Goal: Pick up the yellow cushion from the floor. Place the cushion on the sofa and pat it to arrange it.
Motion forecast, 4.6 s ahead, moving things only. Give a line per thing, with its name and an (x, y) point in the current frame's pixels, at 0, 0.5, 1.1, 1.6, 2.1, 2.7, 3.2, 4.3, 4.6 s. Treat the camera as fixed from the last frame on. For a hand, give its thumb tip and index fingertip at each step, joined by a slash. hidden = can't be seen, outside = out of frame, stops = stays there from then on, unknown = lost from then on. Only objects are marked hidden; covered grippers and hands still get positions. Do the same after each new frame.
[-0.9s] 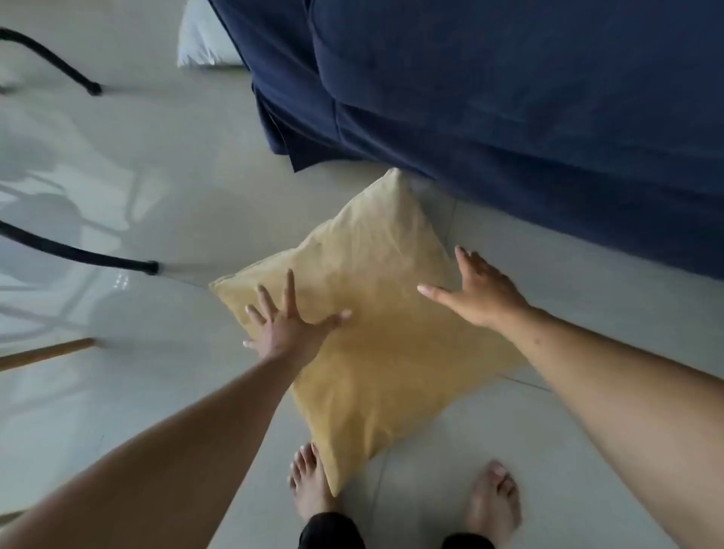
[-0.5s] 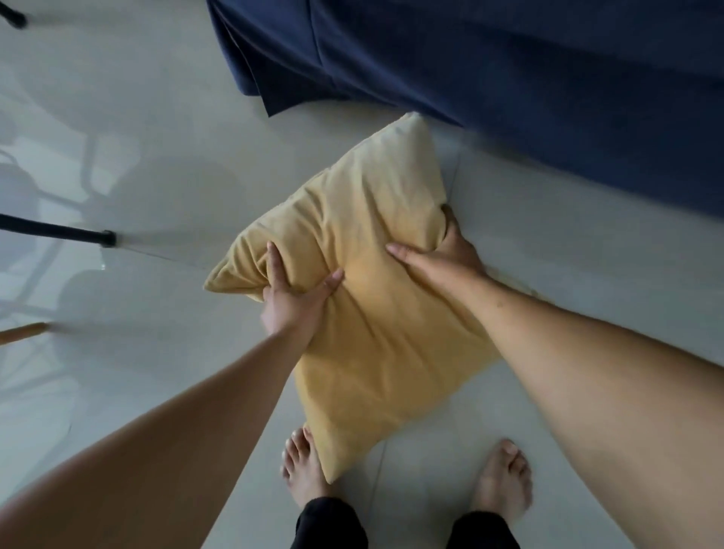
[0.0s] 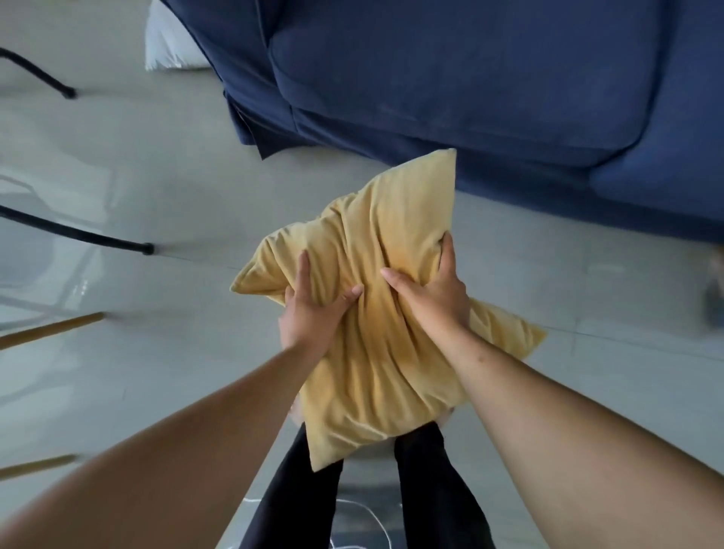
yellow cushion: (373, 306) hidden hidden outside outside outside outside outside outside

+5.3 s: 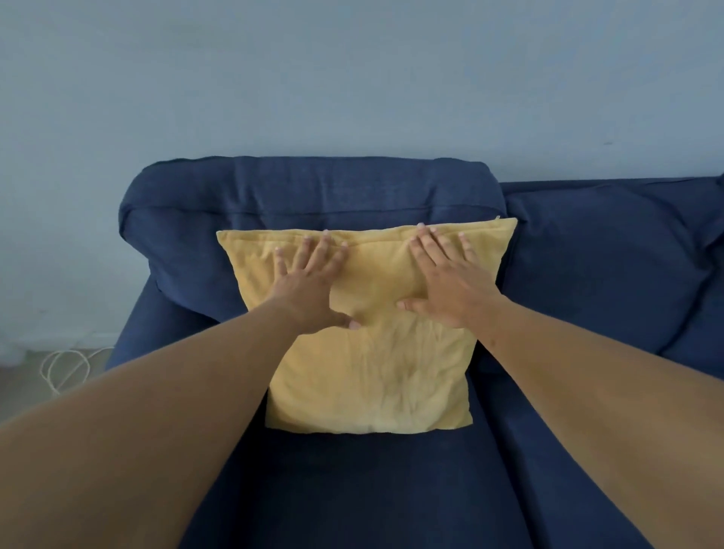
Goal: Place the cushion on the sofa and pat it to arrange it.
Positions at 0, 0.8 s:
left hand: (363, 321)/(344, 238) (313, 274)/(278, 230)
right hand: (396, 298)/(414, 231) (418, 277)/(461, 221)

